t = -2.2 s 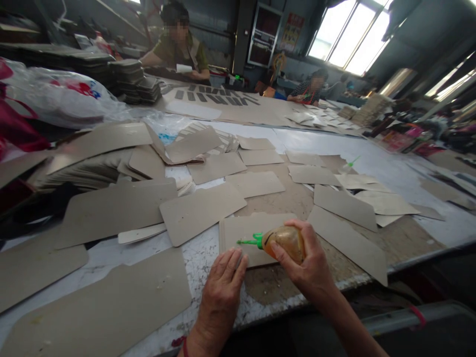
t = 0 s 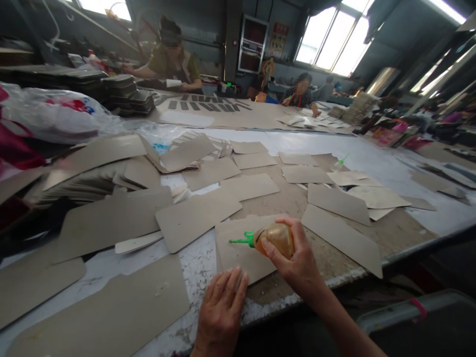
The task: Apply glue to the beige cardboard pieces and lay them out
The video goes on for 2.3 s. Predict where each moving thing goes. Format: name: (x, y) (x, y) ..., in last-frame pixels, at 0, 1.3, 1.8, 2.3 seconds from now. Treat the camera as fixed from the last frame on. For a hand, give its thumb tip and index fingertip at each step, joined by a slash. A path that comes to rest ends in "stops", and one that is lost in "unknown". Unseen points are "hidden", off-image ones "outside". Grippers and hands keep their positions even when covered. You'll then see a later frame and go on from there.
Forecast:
amber glue bottle with green nozzle: (273, 240) (320, 223) (326, 222) (344, 263)
right hand: (267, 240)/(276, 224) (312, 219)/(324, 211) (317, 219)/(327, 212) (349, 253)/(338, 248)

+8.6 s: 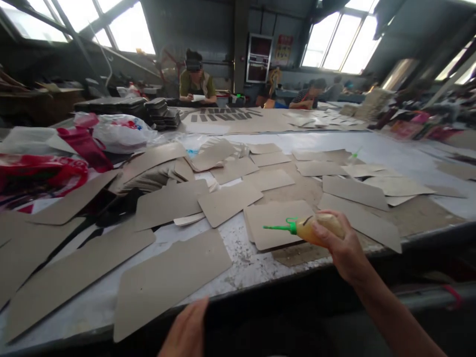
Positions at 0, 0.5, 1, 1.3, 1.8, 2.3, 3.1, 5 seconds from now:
amber glue bottle with green nozzle: (318, 228) (308, 221) (303, 221) (301, 217) (334, 230) (352, 222) (345, 215) (329, 208)
left hand: (227, 308)/(233, 286) (262, 250)/(271, 239) (264, 248)/(271, 238) (263, 249)/(270, 239) (255, 250)/(269, 239) (253, 254)/(272, 239) (251, 255)/(271, 240) (256, 261)/(272, 251)
right hand: (313, 222)/(319, 215) (301, 219)/(311, 210) (296, 220)/(304, 209) (294, 217)/(303, 204) (329, 223)/(335, 218) (345, 218)/(356, 213) (336, 213)/(346, 205) (321, 206)/(331, 198)

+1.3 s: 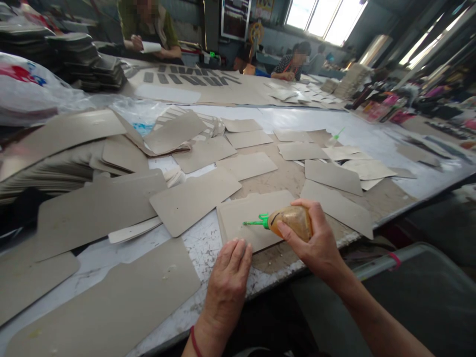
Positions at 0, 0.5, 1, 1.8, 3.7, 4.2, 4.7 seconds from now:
amber glue bottle with green nozzle: (290, 223) (326, 236) (344, 222) (338, 215) (321, 208) (337, 205) (343, 218)
left hand: (241, 263)/(251, 248) (232, 267)/(249, 250) (229, 270)/(252, 252) (226, 270)/(252, 253) (234, 276)/(252, 262) unknown
right hand: (281, 223)/(292, 206) (323, 230)/(327, 219) (338, 219)/(348, 210) (328, 213)/(339, 202) (313, 206)/(324, 194) (329, 200)/(341, 191) (346, 208)/(343, 207)

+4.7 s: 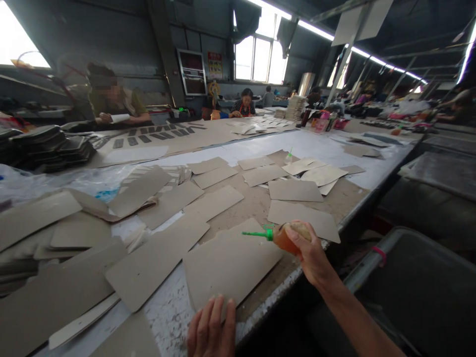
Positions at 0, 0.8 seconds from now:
amber glue bottle with green nozzle: (292, 237) (306, 234)
right hand: (288, 229)/(293, 225) (299, 230)/(306, 223)

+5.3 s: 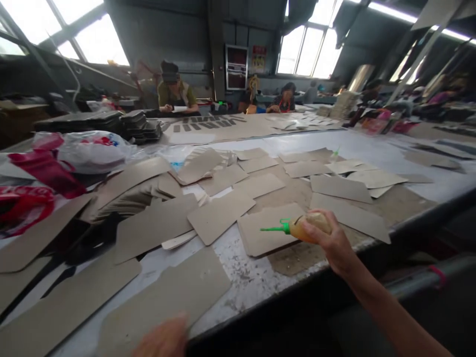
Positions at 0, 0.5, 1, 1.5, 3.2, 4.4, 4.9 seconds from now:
amber glue bottle with green nozzle: (310, 227) (294, 220) (293, 217) (322, 224) (348, 218) (313, 212) (333, 205)
left hand: (204, 320)/(208, 298) (260, 255)/(268, 244) (260, 256)/(268, 243) (259, 261)/(270, 240) (254, 272)/(274, 252) (265, 276)/(274, 262) unknown
right hand: (301, 221)/(308, 215) (286, 218)/(293, 208) (286, 217)/(293, 205) (315, 220)/(321, 214) (340, 214)/(348, 207) (306, 211)/(314, 201) (326, 202)/(335, 196)

